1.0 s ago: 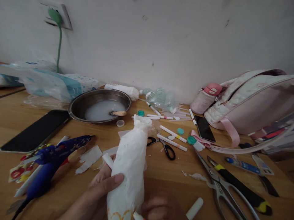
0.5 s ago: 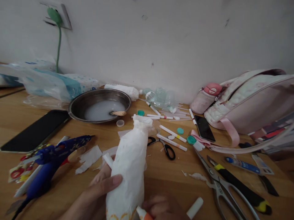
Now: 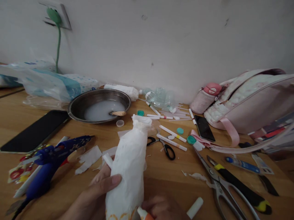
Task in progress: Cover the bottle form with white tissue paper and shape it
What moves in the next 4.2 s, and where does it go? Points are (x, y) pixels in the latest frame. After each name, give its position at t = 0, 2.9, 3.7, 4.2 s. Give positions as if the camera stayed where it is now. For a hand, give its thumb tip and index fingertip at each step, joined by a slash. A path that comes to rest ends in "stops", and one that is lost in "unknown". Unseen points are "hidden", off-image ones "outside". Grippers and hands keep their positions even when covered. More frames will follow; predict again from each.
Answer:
left hand: (124, 174)/(121, 149) (135, 177)/(128, 162) (138, 175)/(130, 160) (138, 176)/(131, 161)

